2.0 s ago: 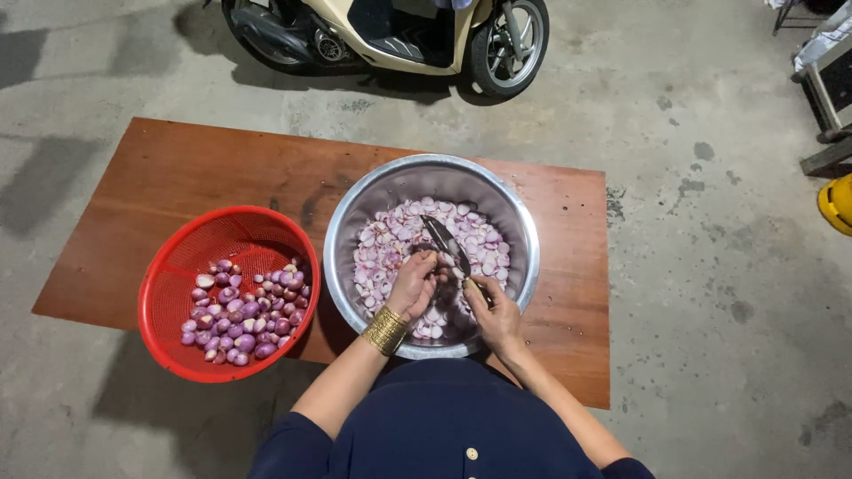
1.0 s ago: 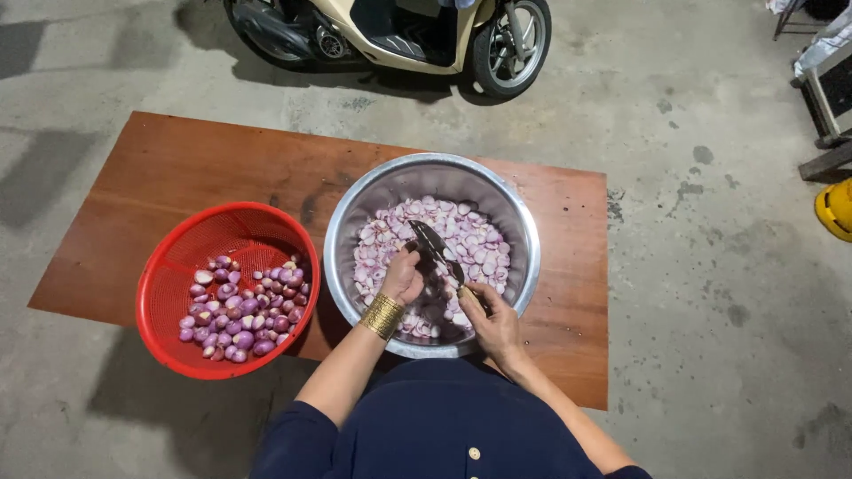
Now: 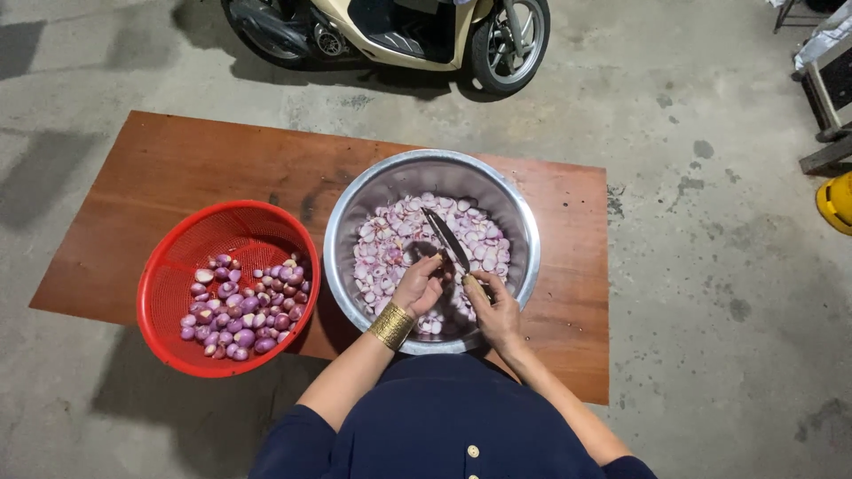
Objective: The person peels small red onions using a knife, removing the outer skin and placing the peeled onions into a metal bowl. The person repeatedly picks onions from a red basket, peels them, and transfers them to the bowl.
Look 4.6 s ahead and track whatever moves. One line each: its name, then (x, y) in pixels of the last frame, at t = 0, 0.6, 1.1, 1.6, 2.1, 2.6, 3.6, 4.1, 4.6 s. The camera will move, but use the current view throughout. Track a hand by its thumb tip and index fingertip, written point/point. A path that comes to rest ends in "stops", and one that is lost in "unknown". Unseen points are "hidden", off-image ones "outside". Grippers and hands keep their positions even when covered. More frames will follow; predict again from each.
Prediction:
small red onion: (438, 258) (428, 249) (432, 244) (417, 246) (440, 251) (413, 247) (414, 247) (416, 244) (418, 253)
left hand: (443, 259)/(441, 256) (430, 249)/(432, 245) (434, 244)/(433, 239) (421, 247)/(423, 241) (443, 249)/(442, 246) (423, 249)/(423, 242) (418, 253)/(420, 247) (427, 249)/(426, 239) (423, 257)/(417, 249)
right hand: (470, 285)/(476, 268) (467, 291)/(475, 274) (474, 289)/(479, 271) (465, 297)/(472, 279) (476, 284)/(480, 269) (469, 306)/(473, 286) (465, 303)/(472, 283) (467, 300)/(472, 282) (476, 286)/(480, 275)

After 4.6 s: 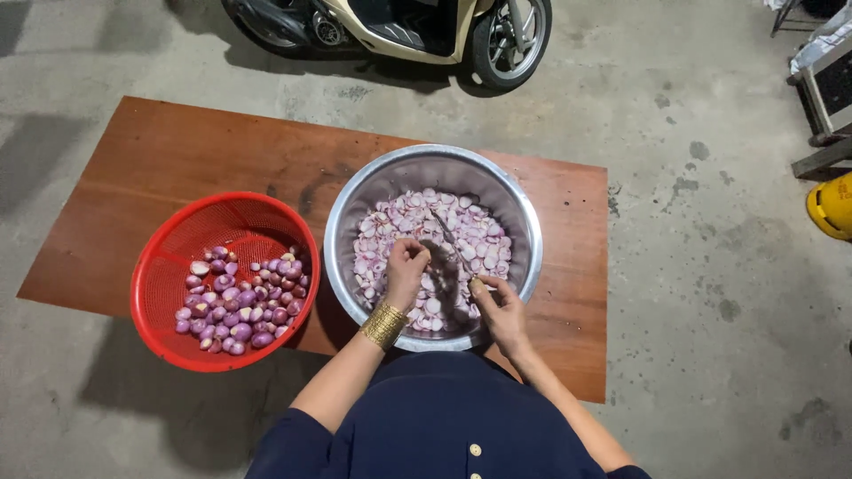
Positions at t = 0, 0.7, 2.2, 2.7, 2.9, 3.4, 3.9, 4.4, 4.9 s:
wooden-handled slicing knife: (459, 254) (453, 262) (454, 254) (453, 253) (454, 253) (450, 251) (460, 252) (490, 248) (459, 270)
small red onion: (419, 250) (423, 245) (438, 255) (438, 254) (449, 260) hidden hidden hidden hidden
left hand: (425, 254)/(419, 246) (432, 245)/(423, 235) (444, 259)/(438, 253) (446, 258)/(437, 251) (453, 262)/(446, 254) (478, 278)/(478, 253) (464, 293)/(464, 270) (362, 259)/(370, 253) (196, 315)/(194, 305)
right hand: (478, 285)/(482, 274) (469, 291)/(471, 283) (470, 284)/(471, 274) (469, 282)/(471, 272) (469, 280)/(472, 270) (476, 292)/(491, 259) (485, 293)/(509, 255) (502, 269)/(512, 260) (470, 294)/(468, 287)

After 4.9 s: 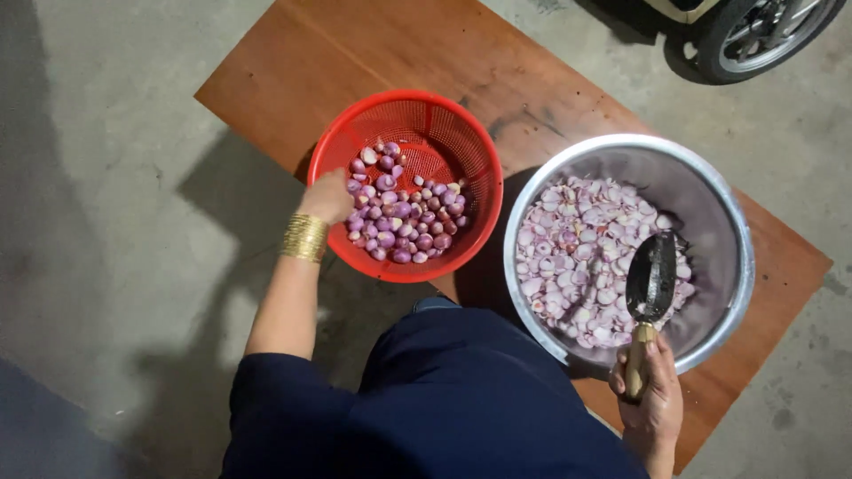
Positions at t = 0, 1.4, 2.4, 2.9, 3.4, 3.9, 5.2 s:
wooden-handled slicing knife: (647, 309) (651, 293) (655, 284) (645, 280) (631, 276) (626, 297) (619, 281)
small red onion: hidden (636, 234) (641, 267) (631, 266) (618, 241) (602, 226) (604, 223)
left hand: (345, 198)/(342, 185) (631, 233)/(637, 226) (637, 269)/(643, 258) (629, 269)/(635, 258) (623, 249)/(627, 240) (601, 231)/(612, 220) (602, 234)/(616, 222)
right hand: (649, 342)/(643, 329) (617, 327)/(648, 317) (630, 312)/(649, 301) (622, 303)/(640, 295) (598, 310)/(616, 298) (592, 326)/(610, 314) (581, 321)/(603, 308)

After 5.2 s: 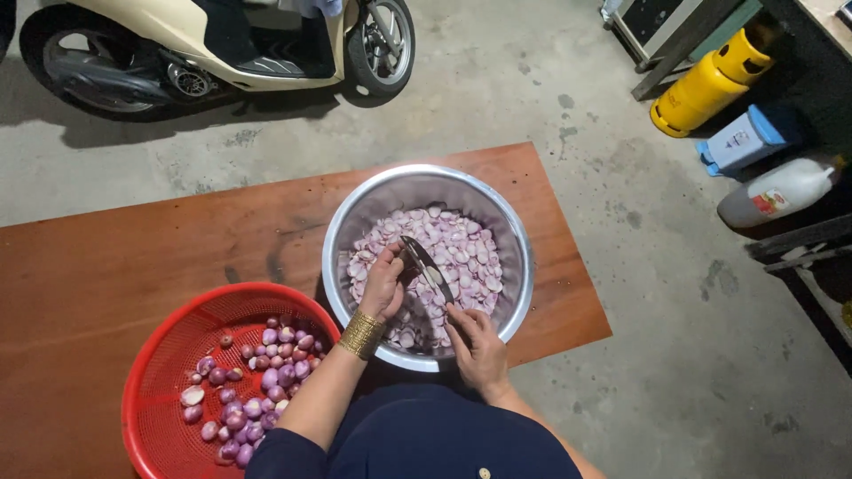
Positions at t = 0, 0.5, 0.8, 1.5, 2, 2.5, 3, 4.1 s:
wooden-handled slicing knife: (438, 281) (445, 265) (436, 280) (436, 270) (461, 276) (491, 314) (515, 321) (468, 269)
small red onion: (399, 251) (422, 261) (398, 251) (413, 259) (391, 250) (405, 249) (472, 262) (422, 253)
left hand: (406, 258)/(405, 244) (425, 260)/(422, 253) (401, 251)/(402, 243) (409, 258)/(408, 256) (389, 249)/(390, 246) (404, 248)/(404, 243) (475, 269)/(478, 263) (417, 262)/(416, 238)
right hand: (447, 328)/(448, 306) (451, 299)/(451, 280) (449, 327)/(448, 305) (445, 308)/(444, 288) (485, 299)/(474, 301) (513, 336)/(511, 334) (533, 338)/(532, 347) (470, 315)/(484, 292)

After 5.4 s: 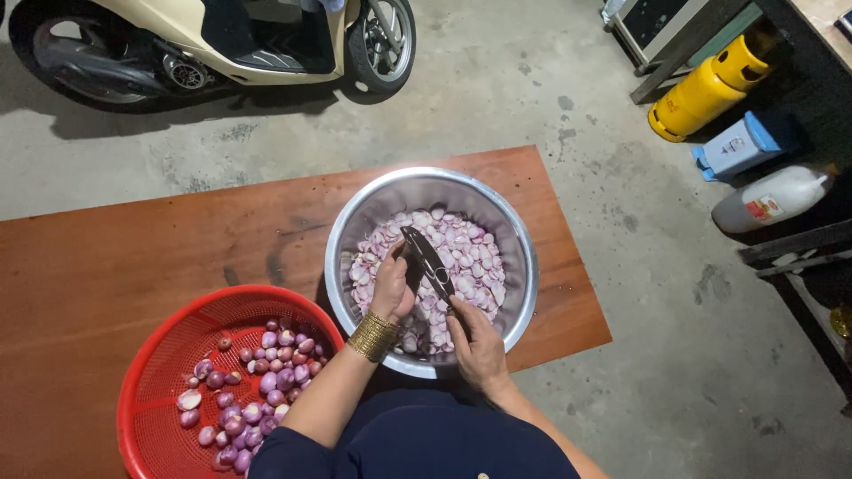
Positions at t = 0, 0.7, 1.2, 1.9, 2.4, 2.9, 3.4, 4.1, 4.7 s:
wooden-handled slicing knife: (439, 275) (442, 259) (442, 254) (436, 275) (444, 256) (446, 266) (440, 274) (443, 276) (447, 266)
small red onion: (402, 255) (414, 253) (419, 251) (396, 243) (426, 253) (415, 249) (403, 248) (406, 249) (417, 253)
left hand: (406, 257)/(404, 240) (422, 254)/(421, 242) (427, 251)/(425, 246) (401, 244)/(404, 234) (428, 254)/(427, 249) (425, 249)/(427, 242) (404, 247)/(409, 241) (417, 256)/(415, 245) (421, 254)/(417, 246)
right hand: (451, 319)/(450, 297) (449, 295)/(449, 276) (450, 291)/(450, 273) (446, 314)/(446, 294) (454, 288)/(455, 270) (458, 302)/(458, 284) (452, 315)/(453, 296) (456, 320)/(457, 299) (460, 305)/(462, 287)

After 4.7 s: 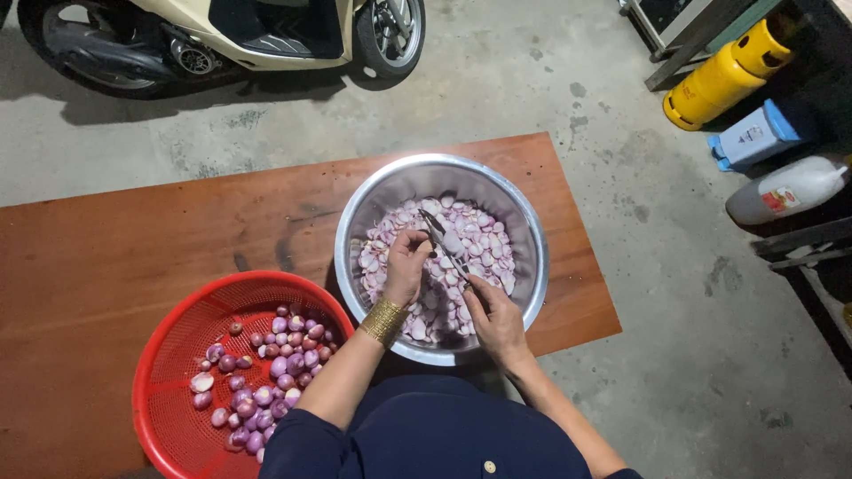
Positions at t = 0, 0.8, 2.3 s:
wooden-handled slicing knife: (454, 254) (467, 250) (470, 261)
left hand: (428, 242)/(423, 234) (413, 246)/(405, 230) (430, 262)/(429, 262)
right hand: (467, 294)/(469, 275) (475, 288)/(482, 266) (491, 300)/(509, 264)

